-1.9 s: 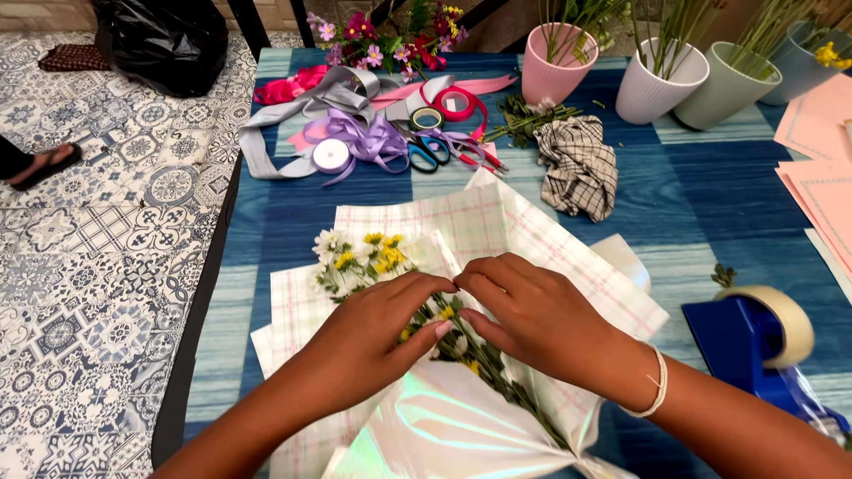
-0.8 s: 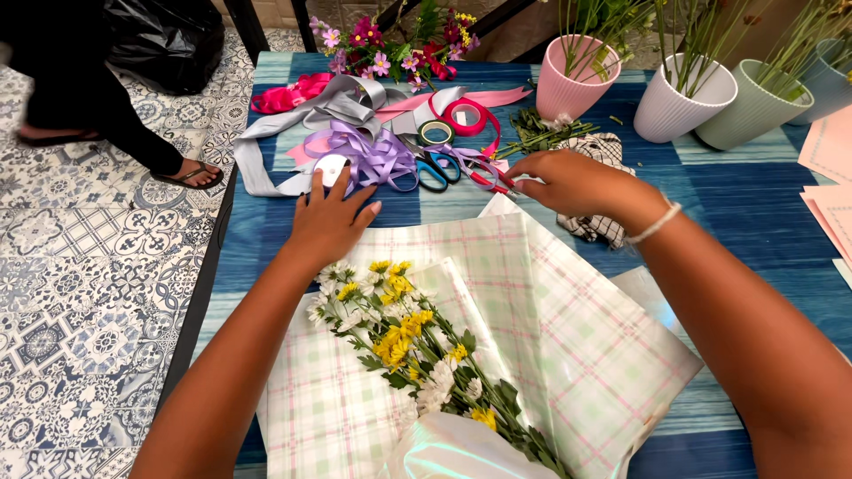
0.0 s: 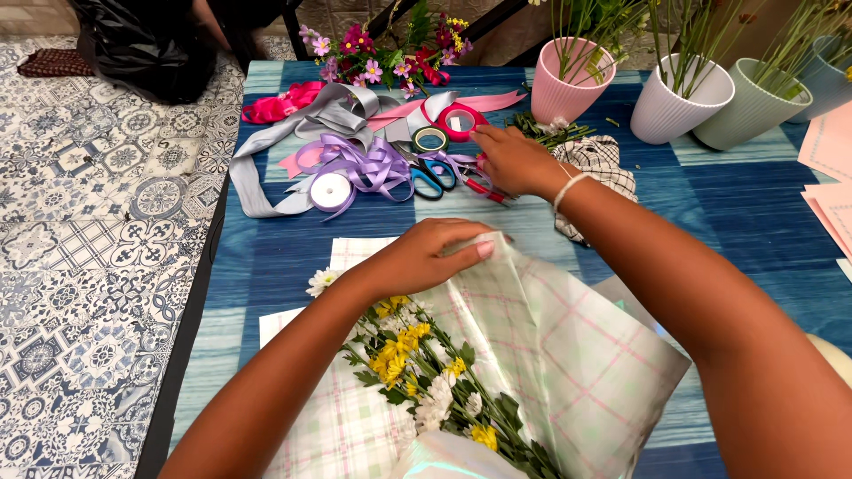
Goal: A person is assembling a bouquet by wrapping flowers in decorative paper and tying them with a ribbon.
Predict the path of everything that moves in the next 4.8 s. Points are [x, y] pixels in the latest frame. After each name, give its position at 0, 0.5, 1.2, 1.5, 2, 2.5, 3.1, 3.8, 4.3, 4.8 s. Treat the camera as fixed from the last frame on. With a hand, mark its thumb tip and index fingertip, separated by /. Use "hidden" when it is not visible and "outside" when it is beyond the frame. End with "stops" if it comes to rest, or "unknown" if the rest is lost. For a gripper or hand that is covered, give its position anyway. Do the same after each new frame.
flower bouquet wrapped in plaid paper: [466, 373] [464, 367] [472, 388] [467, 409] stops
wide pink satin ribbon: [406, 110] [405, 109] [543, 185] [607, 407] outside outside outside outside outside outside
left hand: [490, 247]/[506, 243] [475, 267]/[495, 266] [474, 243]/[474, 182] [539, 307]/[548, 281] [405, 469]/[439, 469] outside/[478, 474] outside outside outside/[438, 441] outside
right hand: [481, 163]/[472, 140] [500, 127]/[492, 115] [565, 164]/[552, 172] [580, 288]/[562, 280] [765, 462]/[761, 475] outside outside outside outside outside

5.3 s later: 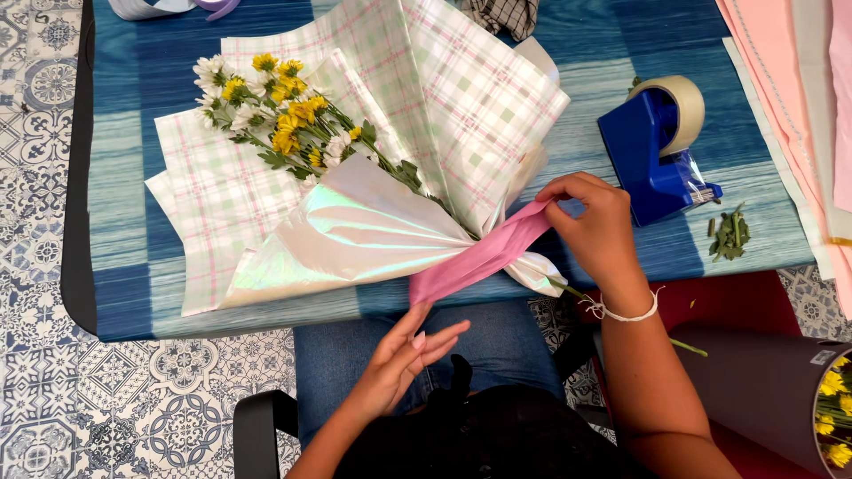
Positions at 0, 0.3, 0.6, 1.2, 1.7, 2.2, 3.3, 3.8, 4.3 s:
wide pink satin ribbon: [479, 257] [480, 258] [484, 251] [642, 194] [538, 210] [525, 192] [581, 238] stops
spool of purple ribbon: [217, 4] [217, 4] [217, 4] [217, 4] [217, 4] [217, 4] [356, 133] [524, 417] [434, 293]
long silver-grey ribbon: [144, 8] [144, 8] [144, 8] [144, 8] [144, 8] [144, 8] outside outside outside
left hand: [425, 340]/[431, 295] [428, 345]/[433, 296] [473, 345]/[482, 275] [485, 254]/[508, 203] [446, 223]/[463, 185] [307, 68]/[322, 66] [373, 197]/[355, 74] outside/[519, 368] [391, 340]/[470, 257]
right hand: [555, 206]/[538, 204] [556, 207]/[539, 205] [513, 277]/[521, 196] [729, 198]/[768, 149] [574, 196]/[579, 174] [504, 169]/[506, 150] [459, 214]/[480, 117] [492, 140]/[468, 147] [546, 415]/[558, 385]

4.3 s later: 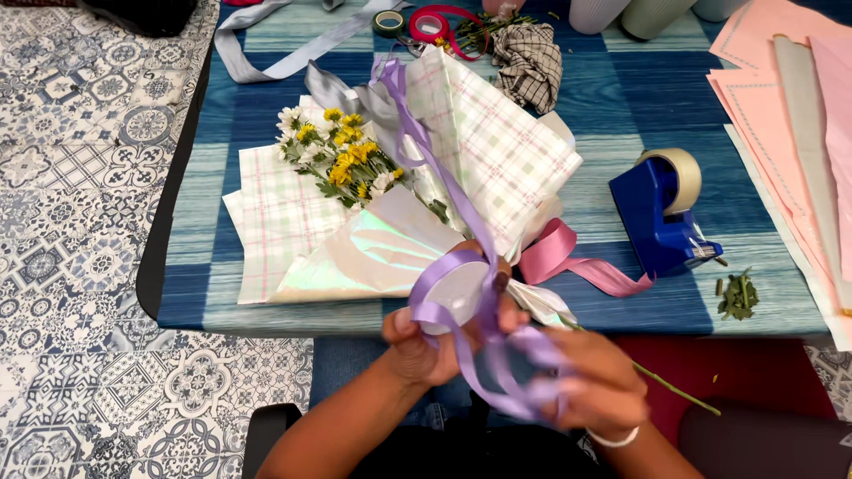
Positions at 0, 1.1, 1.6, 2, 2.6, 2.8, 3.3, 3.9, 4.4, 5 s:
spool of purple ribbon: [450, 293] [438, 208] [644, 221] [815, 129] [554, 208] [535, 214] [493, 191] [556, 231] [582, 223] [566, 226]
left hand: [412, 320]/[481, 265] [398, 213]/[488, 200] [631, 226]/[672, 208] unknown
right hand: [539, 409]/[550, 383] [739, 413]/[731, 435] [584, 212]/[629, 150] outside [584, 240]/[606, 194] [558, 244]/[558, 216] [664, 202]/[656, 200] [566, 230]/[569, 216] [593, 224]/[611, 195] [572, 237]/[598, 205]

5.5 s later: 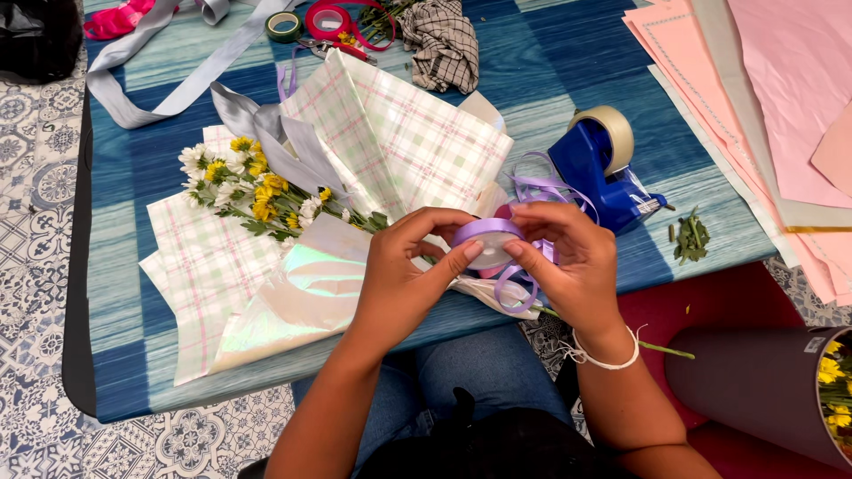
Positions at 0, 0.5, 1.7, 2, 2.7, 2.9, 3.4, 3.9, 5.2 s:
spool of purple ribbon: [487, 243] [487, 228] [491, 238] [494, 244] [491, 221] [491, 239] [490, 219] [507, 212] [527, 212]
left hand: [482, 243]/[476, 221] [469, 240]/[455, 219] [472, 246]/[472, 223] [480, 248]/[481, 227] [473, 240]/[459, 202] [486, 251]/[479, 200] [466, 236]/[451, 215] [504, 240]/[481, 209] [509, 205]/[499, 191]
right hand: [505, 240]/[518, 209] [496, 235]/[505, 204] [504, 238]/[507, 218] [493, 242]/[495, 224] [503, 237]/[517, 222] [502, 244]/[509, 229] [544, 233]/[535, 243] [518, 229]/[521, 212] [527, 249]/[555, 234]

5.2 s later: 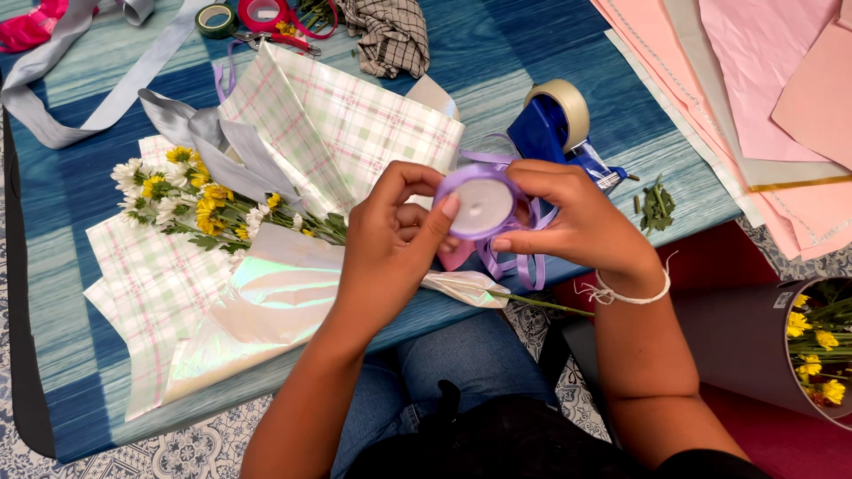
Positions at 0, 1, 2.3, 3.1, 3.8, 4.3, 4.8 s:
spool of purple ribbon: [477, 204] [519, 73] [492, 157] [486, 109] [504, 165] [483, 162] [473, 160]
left hand: [455, 199]/[445, 184] [496, 105]/[505, 22] [501, 191]/[530, 176] [502, 146]/[540, 122] [518, 139]/[519, 157] [323, 243]/[328, 263] [346, 293]/[342, 300]
right hand: [482, 241]/[510, 223] [658, 17]/[659, 31] [574, 211]/[578, 212] [539, 240]/[552, 232] [604, 146]/[589, 159] [503, 222]/[498, 226] [500, 211]/[500, 188]

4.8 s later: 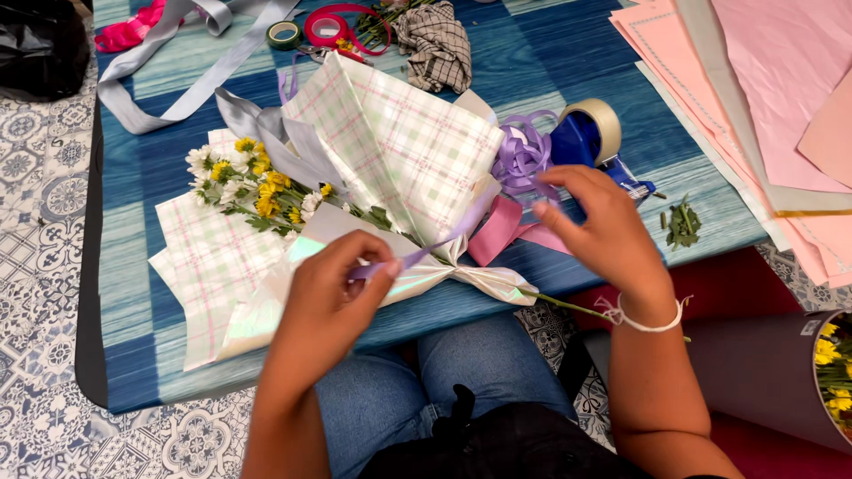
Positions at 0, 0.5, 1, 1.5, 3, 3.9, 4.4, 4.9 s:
flower bouquet wrapped in plaid paper: [333, 209] [333, 209] [333, 209] [333, 209] [286, 225] [231, 242] stops
spool of purple ribbon: [522, 153] [524, 154] [534, 152] [536, 146] [511, 150] [503, 145] [501, 137] [497, 118]
left hand: [397, 266]/[392, 273] [477, 275]/[470, 267] [491, 255]/[490, 242] [540, 234]/[549, 207] [415, 273]/[432, 266] [438, 235]/[434, 207] [441, 219]/[437, 220] [397, 207]/[392, 210]
right hand: [537, 209]/[537, 190] [476, 285]/[468, 257] [538, 276]/[534, 275] [551, 266]/[550, 265] [448, 273]/[452, 276] [452, 241]/[456, 243] [440, 235]/[442, 227] [414, 117]/[399, 114]

